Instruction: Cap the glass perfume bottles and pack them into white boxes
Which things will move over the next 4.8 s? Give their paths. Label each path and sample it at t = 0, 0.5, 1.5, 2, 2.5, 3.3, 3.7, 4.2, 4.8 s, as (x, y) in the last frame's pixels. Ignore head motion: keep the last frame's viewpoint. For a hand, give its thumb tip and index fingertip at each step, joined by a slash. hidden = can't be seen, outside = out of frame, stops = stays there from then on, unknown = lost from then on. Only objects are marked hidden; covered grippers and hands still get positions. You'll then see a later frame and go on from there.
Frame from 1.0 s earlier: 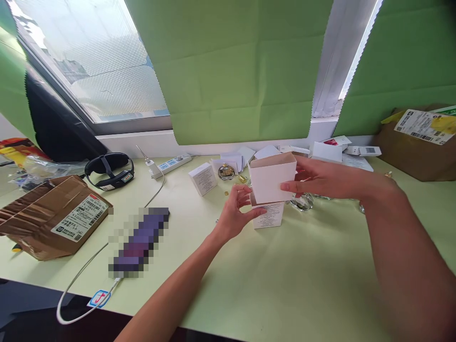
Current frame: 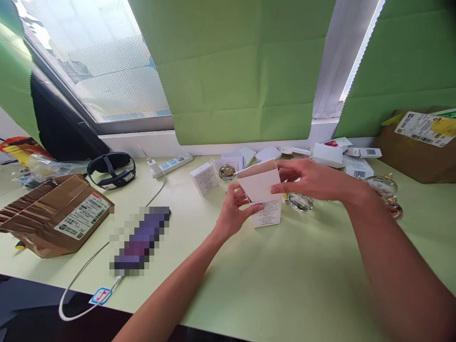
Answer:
white printed perfume box: (267, 214) (267, 212) (263, 211) (263, 213) (268, 205) (265, 208) (264, 208) (258, 207) (265, 225)
left hand: (263, 207)/(246, 190) (262, 204)/(249, 188) (254, 197)/(248, 185) (256, 200)/(250, 185) (259, 203)/(255, 184) (256, 199)/(254, 185) (255, 200)/(254, 185) (246, 200)/(249, 185) (260, 202)/(260, 195)

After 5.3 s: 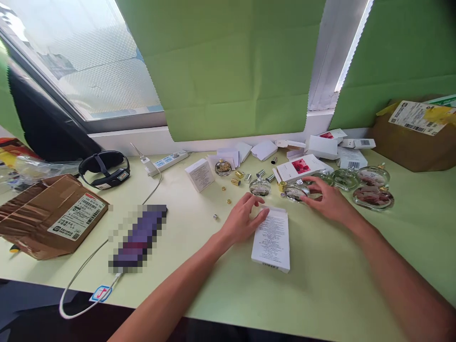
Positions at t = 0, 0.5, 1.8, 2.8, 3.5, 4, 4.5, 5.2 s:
white printed perfume box: (271, 238) (277, 234) (255, 199) (246, 189) stops
round clear glass perfume bottle: (296, 192) (307, 187) (304, 189) (294, 198) (288, 201) stops
left hand: (269, 213)/(268, 208) (279, 257)/(284, 222) (261, 216)/(265, 201) (277, 193)/(279, 196) (306, 185)/(309, 184) (305, 191)/(309, 177) (302, 189)/(306, 171) (288, 204)/(292, 182)
right hand: (300, 196)/(302, 180) (311, 186)/(313, 169) (307, 190)/(305, 175) (298, 199)/(292, 189) (302, 193)/(300, 188) (304, 193)/(301, 185) (303, 193)/(303, 184) (299, 192)/(295, 188)

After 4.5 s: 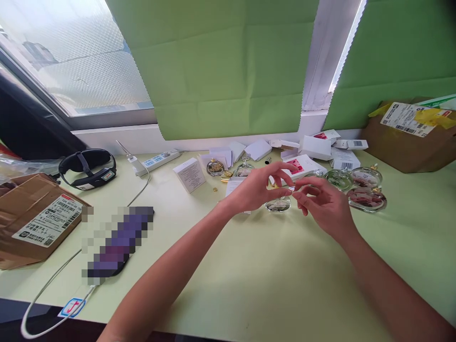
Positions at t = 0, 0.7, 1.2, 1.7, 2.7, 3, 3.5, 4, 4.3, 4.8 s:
left hand: (293, 191)/(298, 172) (280, 206)/(284, 183) (286, 198)/(286, 183) (289, 189)/(288, 192) (283, 187)/(282, 187) (281, 188)/(282, 188) (280, 188)/(280, 184) (254, 175)/(255, 170) (262, 189)/(268, 185) (259, 184)/(268, 183)
right hand: (295, 195)/(294, 186) (291, 194)/(287, 189) (286, 197)/(283, 193) (283, 205)/(286, 190) (283, 204)/(280, 192) stops

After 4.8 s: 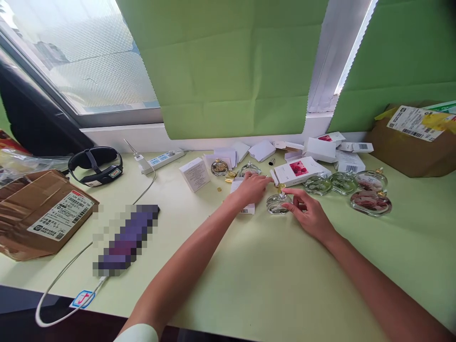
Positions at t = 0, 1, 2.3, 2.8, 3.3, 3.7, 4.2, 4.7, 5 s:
white printed perfume box: (241, 194) (241, 194) (241, 194) (241, 194) (244, 198) (260, 192) (256, 195) (254, 199) (253, 200)
round clear glass perfume bottle: (279, 204) (279, 204) (279, 204) (278, 203) (279, 202) (286, 197) (262, 165) (253, 175) (253, 176)
silver perfume cap: hidden hidden (284, 190) (282, 191) (282, 193) (293, 184) (268, 142) (257, 156) (256, 158)
left hand: (263, 185)/(272, 183) (263, 186)/(273, 185) (284, 195)/(295, 175) (260, 170)/(263, 160) (241, 190)/(249, 174) (255, 183)/(267, 163) (251, 190)/(244, 162) (253, 194)/(237, 164) (251, 193)/(237, 164)
right hand: (284, 204)/(281, 192) (284, 204)/(279, 192) (283, 205)/(283, 181) (284, 205)/(279, 187) (283, 206)/(279, 186) (293, 197)/(292, 176) (271, 161)/(263, 129) (260, 173)/(250, 139) (258, 174)/(251, 148)

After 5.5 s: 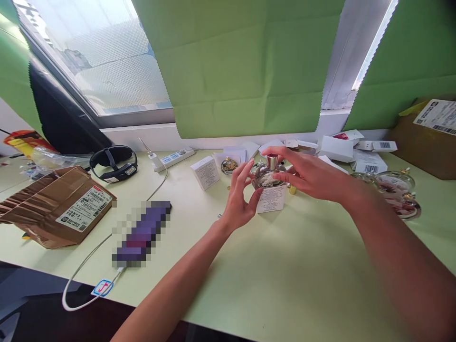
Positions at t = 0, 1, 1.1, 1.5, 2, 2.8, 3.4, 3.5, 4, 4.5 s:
silver perfume cap: (272, 162) (271, 174) (271, 177) (269, 179) (267, 182) (265, 185) (264, 185) (265, 185) (264, 186) hidden
left hand: (263, 192)/(252, 163) (263, 192)/(261, 167) (263, 192)/(263, 168) (261, 192)/(263, 169) (259, 191)/(259, 169) (258, 190)/(252, 165) (256, 186)/(249, 163) stops
right hand: (277, 175)/(261, 155) (270, 181)/(261, 173) (271, 182)/(263, 178) (272, 185)/(260, 186) (281, 174)/(272, 173) (280, 186)/(266, 183) (277, 187)/(264, 184) (276, 188)/(262, 182) (273, 182)/(261, 178) (273, 188)/(261, 176)

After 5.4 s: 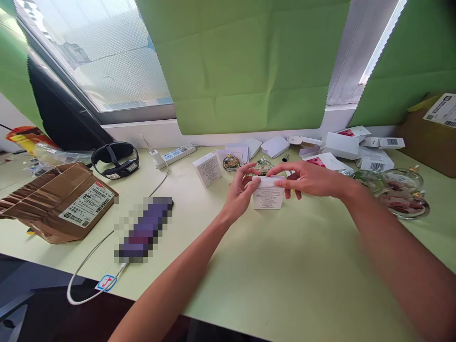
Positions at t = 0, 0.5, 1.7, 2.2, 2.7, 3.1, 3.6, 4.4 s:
left hand: (260, 178)/(258, 166) (260, 179)/(259, 167) (259, 182)/(262, 169) (259, 183)/(263, 171) (259, 184)/(263, 171) (259, 180)/(260, 172) (259, 180)/(259, 171) (266, 192)/(259, 164)
right hand: (275, 184)/(264, 177) (275, 184)/(265, 176) (277, 186)/(267, 180) (277, 179)/(268, 177) (275, 181)/(266, 177) (270, 185)/(263, 179) (272, 179)/(267, 175) (327, 138)/(319, 139)

